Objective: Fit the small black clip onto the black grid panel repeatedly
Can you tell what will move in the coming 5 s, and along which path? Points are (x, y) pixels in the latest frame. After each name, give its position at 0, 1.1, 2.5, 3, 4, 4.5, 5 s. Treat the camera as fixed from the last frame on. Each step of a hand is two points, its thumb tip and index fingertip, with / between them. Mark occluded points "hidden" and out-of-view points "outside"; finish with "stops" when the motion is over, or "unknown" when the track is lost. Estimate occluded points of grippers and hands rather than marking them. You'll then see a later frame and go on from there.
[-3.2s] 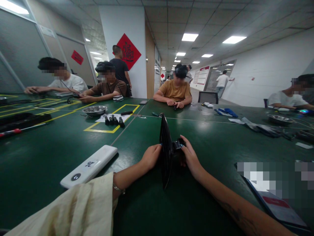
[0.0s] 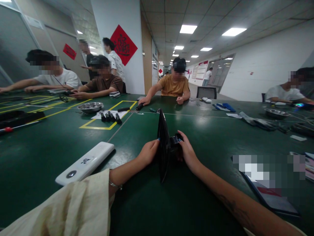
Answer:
right hand: (179, 140)/(178, 132) (180, 140)/(179, 132) (179, 139)/(179, 132) (178, 141)/(179, 131) (183, 146)/(179, 131) stops

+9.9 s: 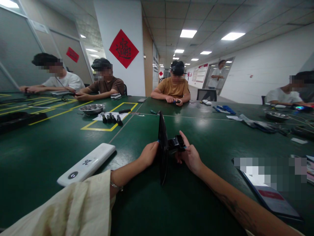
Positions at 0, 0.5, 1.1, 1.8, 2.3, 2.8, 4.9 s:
right hand: (185, 148)/(180, 133) (185, 147)/(180, 133) (185, 146)/(181, 136) (185, 146)/(179, 134) (184, 147)/(179, 134) (178, 146)/(179, 134) (176, 144)/(178, 132)

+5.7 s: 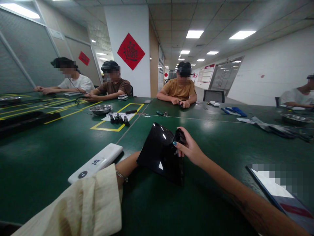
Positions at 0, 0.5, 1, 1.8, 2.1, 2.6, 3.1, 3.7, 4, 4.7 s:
glossy black panel: (161, 153) (164, 156) (161, 156) (172, 150) (171, 149) (175, 142) (198, 141) (239, 146) (254, 148) (263, 149)
small black clip: (179, 140) (173, 138) (170, 139) (180, 137) (178, 137) (178, 130) (201, 129) (244, 133) (258, 134) (265, 135)
right hand: (175, 143)/(177, 129) (168, 145)/(170, 129) (164, 163)/(166, 144) (169, 175)/(173, 144) (169, 171)/(169, 148) (159, 156)/(157, 145) (180, 150)/(180, 140) (217, 144)/(219, 141) (234, 147)/(234, 146) (244, 150)/(242, 148)

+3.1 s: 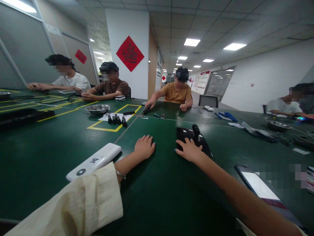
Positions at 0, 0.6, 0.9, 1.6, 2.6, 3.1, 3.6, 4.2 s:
glossy black panel: (193, 142) (228, 146) (240, 148) (247, 150) (238, 148) stops
small black clip: (196, 132) (233, 136) (246, 137) (251, 138) hidden hidden (236, 126) (163, 159)
right hand: (176, 150)/(176, 142) (210, 146)/(212, 143) (225, 149)/(225, 148) (234, 152)/(232, 150) (239, 137)/(244, 134) unknown

